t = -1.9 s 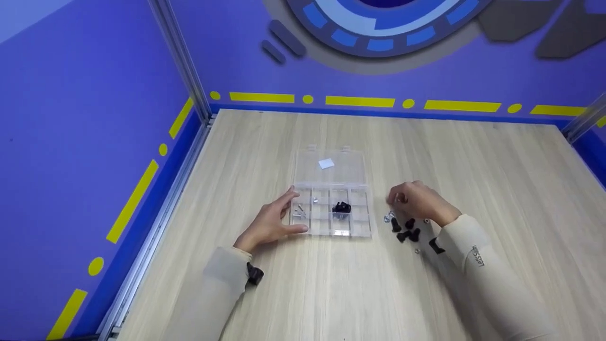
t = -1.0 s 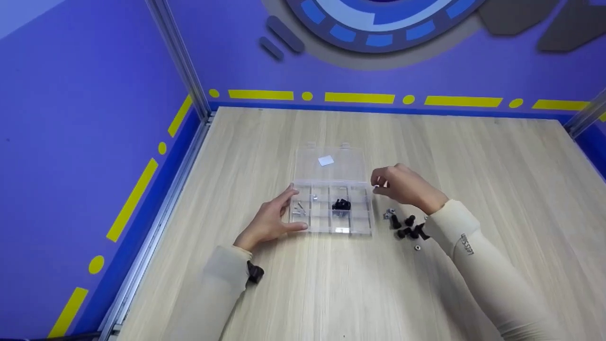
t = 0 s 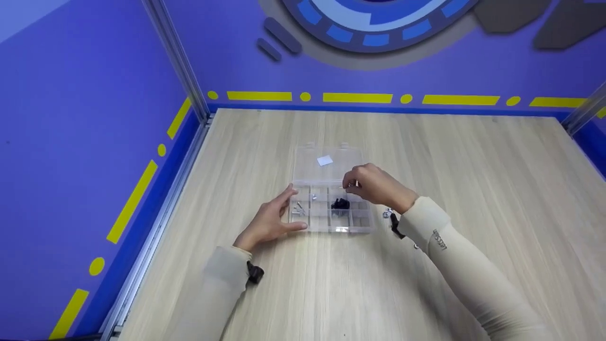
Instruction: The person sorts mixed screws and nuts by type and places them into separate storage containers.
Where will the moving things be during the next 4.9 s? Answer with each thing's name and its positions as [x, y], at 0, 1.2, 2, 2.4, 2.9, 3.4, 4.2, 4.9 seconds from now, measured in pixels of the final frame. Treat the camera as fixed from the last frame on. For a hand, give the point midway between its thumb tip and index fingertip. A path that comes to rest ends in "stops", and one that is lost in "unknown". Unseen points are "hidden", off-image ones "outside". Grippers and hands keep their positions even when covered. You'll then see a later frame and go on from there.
silver T-nut: [347, 188] [319, 188] [318, 190] stops
right hand: [349, 193] [322, 191] [321, 193] [321, 195] [322, 195] [342, 184] [391, 208] [390, 213]

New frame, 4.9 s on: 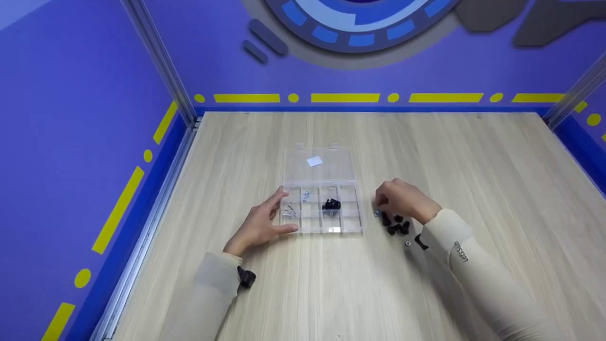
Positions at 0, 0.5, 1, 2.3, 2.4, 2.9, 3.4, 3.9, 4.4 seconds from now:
silver T-nut: [380, 208] [379, 206] [378, 205] [368, 189] [365, 189] [348, 183] [335, 186] [322, 189] [310, 192]
right hand: [381, 212] [381, 211] [383, 208] [371, 194] [369, 193] [349, 188] [330, 190] [320, 195] [317, 196]

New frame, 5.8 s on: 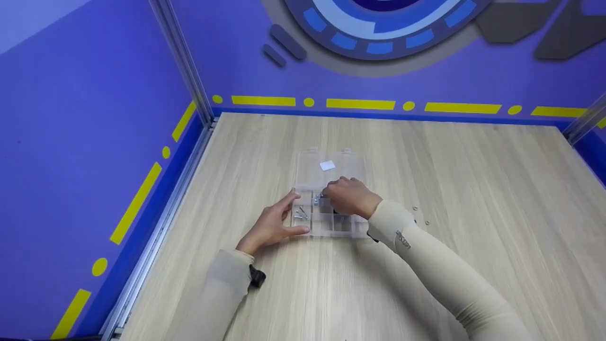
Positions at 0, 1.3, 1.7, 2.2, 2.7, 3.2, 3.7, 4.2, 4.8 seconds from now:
silver T-nut: [388, 220] [388, 220] [388, 220] [388, 220] [387, 218] [386, 218] [386, 217] [385, 208] [358, 197]
right hand: [333, 203] [344, 190] [374, 197] [388, 212] [391, 221] [390, 224] [393, 223] [386, 212] [359, 202]

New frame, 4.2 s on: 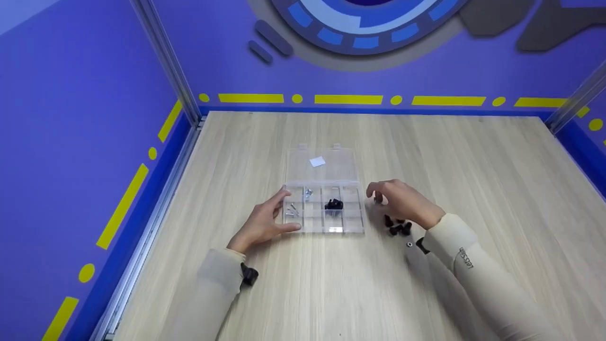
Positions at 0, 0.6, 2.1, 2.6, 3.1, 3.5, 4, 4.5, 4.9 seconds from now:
silver T-nut: [375, 202] [348, 192] [314, 191] stops
right hand: [377, 206] [350, 197] [317, 193] [318, 196] [319, 199] [319, 200] [324, 192] [370, 186] [391, 191]

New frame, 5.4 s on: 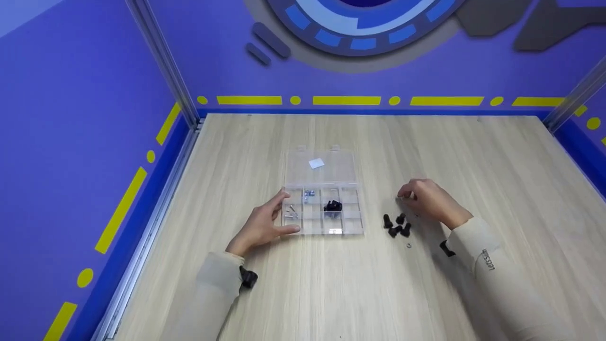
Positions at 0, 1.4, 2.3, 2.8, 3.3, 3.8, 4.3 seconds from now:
small silver hex nut: [403, 201] [402, 200] [396, 197] [370, 200] [355, 211] [351, 223] [349, 224]
right hand: [403, 202] [416, 205] [399, 203] [374, 205] [361, 213] [357, 226] [360, 228]

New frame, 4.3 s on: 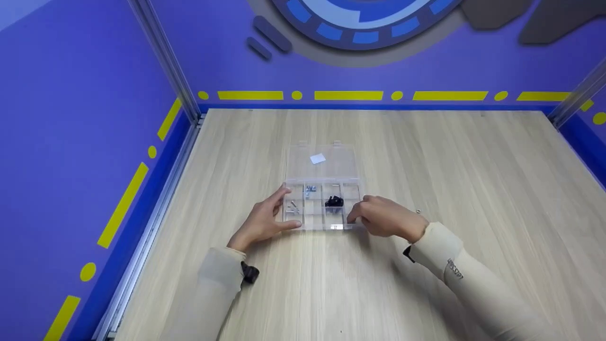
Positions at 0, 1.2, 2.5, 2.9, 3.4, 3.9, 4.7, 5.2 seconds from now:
right hand: [361, 224] [363, 218] [419, 216] stops

